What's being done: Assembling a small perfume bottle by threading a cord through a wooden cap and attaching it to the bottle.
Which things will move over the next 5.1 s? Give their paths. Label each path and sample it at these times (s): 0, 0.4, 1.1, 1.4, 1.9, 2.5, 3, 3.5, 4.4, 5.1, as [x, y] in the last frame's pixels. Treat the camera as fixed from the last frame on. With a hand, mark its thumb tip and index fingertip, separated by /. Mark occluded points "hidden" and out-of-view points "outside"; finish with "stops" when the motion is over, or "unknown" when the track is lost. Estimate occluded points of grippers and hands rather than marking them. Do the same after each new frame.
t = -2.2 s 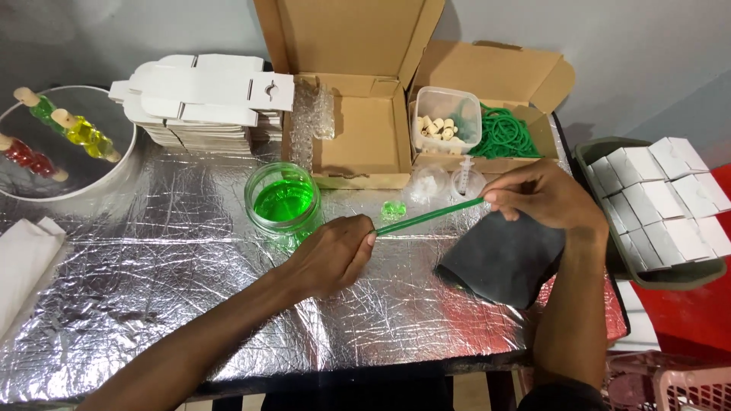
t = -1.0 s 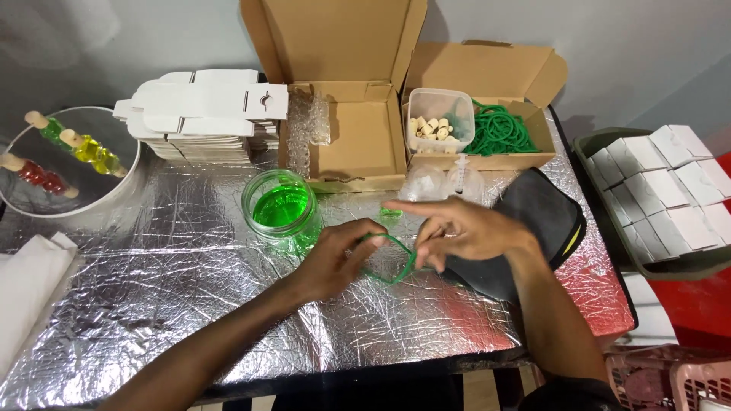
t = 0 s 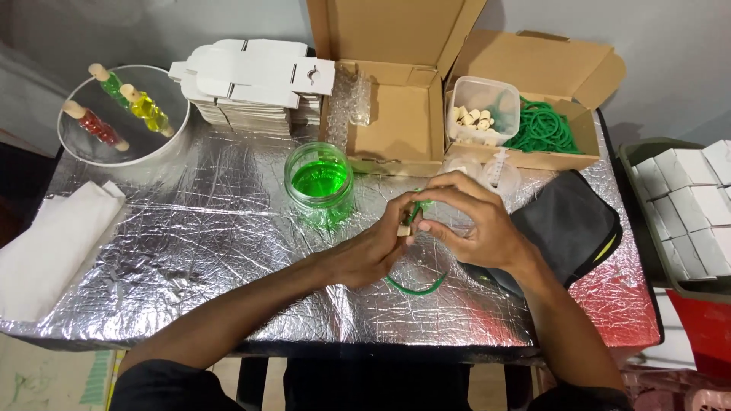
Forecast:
green cord: [416, 290] [413, 273] [415, 266] [416, 269] [419, 268] [419, 261] [455, 190] [424, 234] [379, 194] [384, 206]
wooden bottle cap: [403, 229] [411, 227] [421, 224] [423, 228] [415, 233] [424, 218] [504, 151] [450, 184] hidden hidden
left hand: [407, 238]/[423, 199] [410, 234]/[392, 176] [415, 233]/[402, 184] [415, 234]/[409, 192] [406, 214]/[431, 203] [413, 226]/[412, 250] [413, 225]/[417, 248] [425, 274]/[430, 287] [397, 199]/[396, 200] [410, 217]/[415, 222]
right hand: [422, 224]/[415, 199] [417, 237]/[398, 227] [426, 234]/[409, 221] [425, 237]/[410, 224] [418, 243]/[401, 230] [427, 222]/[417, 211] [505, 155]/[501, 142] [456, 186]/[442, 171] [419, 218]/[401, 211] [403, 231]/[392, 227]

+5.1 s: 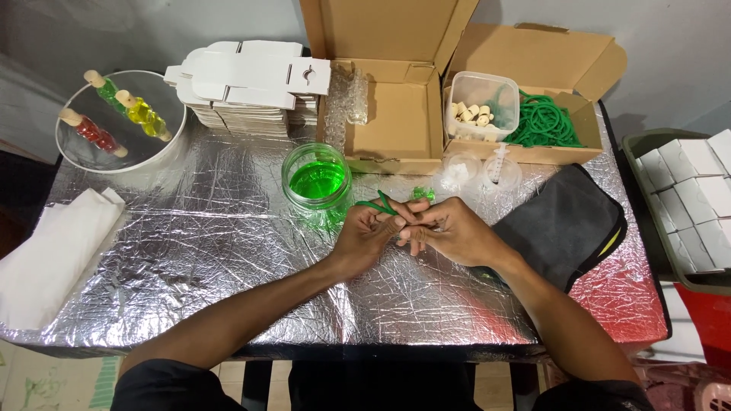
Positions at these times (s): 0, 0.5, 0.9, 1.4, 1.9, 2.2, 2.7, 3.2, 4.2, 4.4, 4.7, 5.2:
green cord: [383, 207] [378, 204] [385, 205] [379, 204] [379, 209] [382, 208] [380, 207] [380, 208] [395, 214] [366, 211] stops
left hand: [408, 218]/[413, 222] [389, 198]/[404, 203] [383, 198]/[400, 194] [397, 205]/[403, 198] [404, 215]/[400, 197] [405, 218]/[401, 203] [405, 218]/[402, 206] [406, 218]/[404, 207] [428, 276]/[429, 269] [419, 247]/[418, 213] [408, 230]/[412, 217] [401, 232]/[402, 229]
right hand: [402, 232]/[391, 228] [419, 217]/[414, 233] [428, 206]/[420, 214] [428, 205]/[420, 198] [417, 220]/[414, 219] [419, 215]/[415, 200] [420, 212]/[411, 207] [426, 212]/[419, 207] [441, 187]/[439, 185] [418, 221]/[411, 220] [418, 221]/[412, 223] [421, 214]/[415, 216]

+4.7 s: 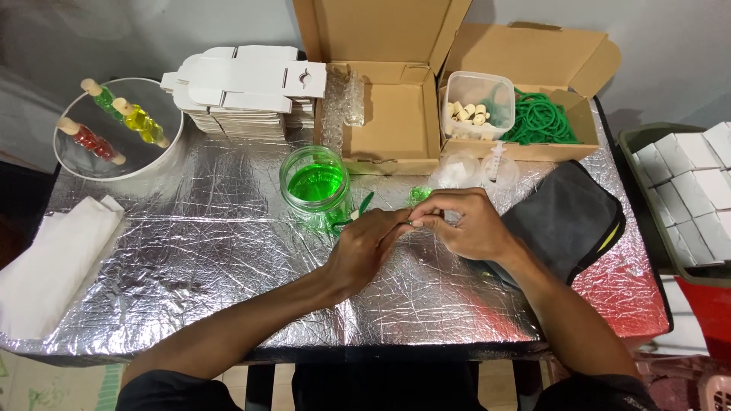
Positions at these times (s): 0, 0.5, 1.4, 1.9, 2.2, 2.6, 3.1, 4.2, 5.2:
green cord: [363, 209] [367, 209] [366, 213] [365, 212] [364, 209] [362, 210] [360, 206] [360, 205] [382, 222]
small wooden bead: hidden hidden hidden hidden hidden hidden hidden [475, 104] [425, 199]
left hand: [407, 231]/[411, 217] [400, 233]/[401, 230] [421, 244]/[423, 244] [418, 246]/[421, 243] [420, 241]/[423, 240] [419, 240]/[411, 249] [406, 236]/[407, 242] [406, 237]/[409, 241] [404, 222]/[410, 219]
right hand: [416, 221]/[410, 223] [419, 214]/[413, 216] [501, 98]/[485, 109] [490, 113]/[481, 107] [488, 113]/[478, 105] [479, 115]/[475, 101] [489, 123]/[480, 125] [472, 117]/[478, 102] [433, 205]/[421, 195]

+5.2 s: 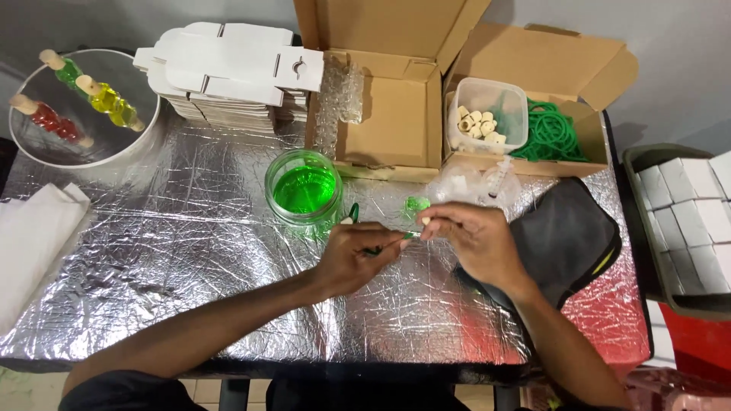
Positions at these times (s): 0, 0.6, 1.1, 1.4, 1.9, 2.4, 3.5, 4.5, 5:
small wooden bead: [426, 220] [411, 231] [410, 235] [409, 241] [405, 241] stops
left hand: [401, 245]/[408, 242] [398, 243]/[404, 243] [399, 244]/[403, 247] [400, 249]/[404, 250] [399, 248]/[407, 240] [403, 256]/[404, 227] [400, 250]/[406, 240] stops
right hand: [434, 228]/[422, 216] [418, 234]/[409, 226] [414, 240]/[408, 230] [415, 240]/[407, 235] [413, 242]/[405, 238] [413, 248]/[410, 244] [421, 241]/[412, 238] [426, 243]/[421, 234] [423, 246]/[418, 233]

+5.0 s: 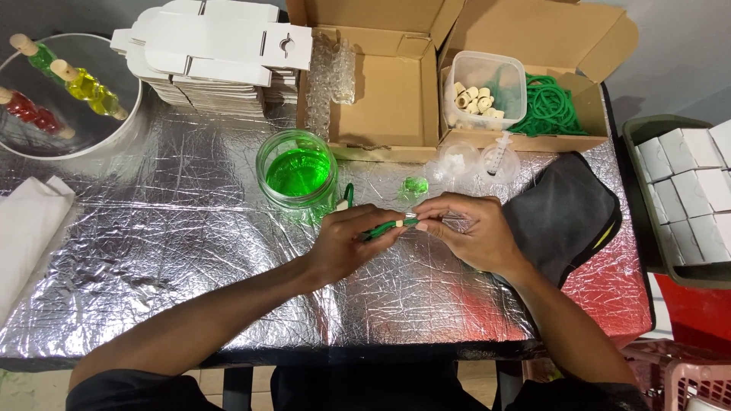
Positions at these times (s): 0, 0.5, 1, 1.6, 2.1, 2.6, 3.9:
green cord: [382, 229] [383, 231] [385, 232] [383, 228] [384, 228] [386, 231] [481, 189]
wooden bottle cap: [343, 205] [343, 205] [343, 205] [343, 205] [343, 205] [343, 205] [387, 228]
right hand: [421, 225]/[416, 212] [419, 228]/[414, 225] [422, 226]/[419, 225] [425, 227]/[416, 210] [418, 227]/[413, 218] [417, 226]/[413, 219] [563, 154]/[559, 156]

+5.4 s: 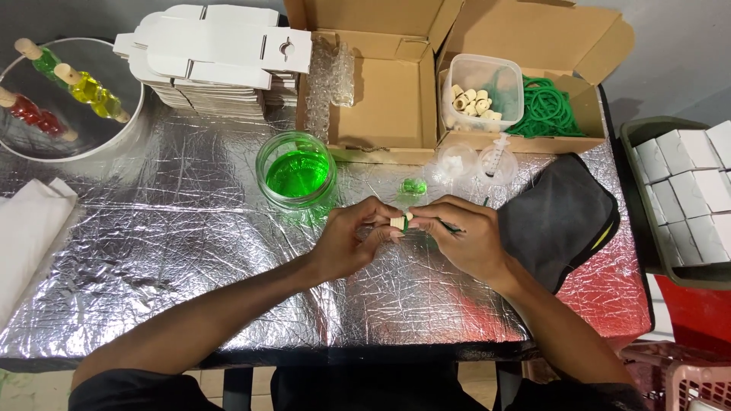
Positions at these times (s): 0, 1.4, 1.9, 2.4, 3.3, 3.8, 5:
right hand: [411, 218]/[406, 215] [416, 219]/[417, 224] [422, 230]/[417, 235] [417, 221]/[422, 216] [410, 229]/[409, 223] [415, 228]/[410, 228] [416, 239]/[413, 236]

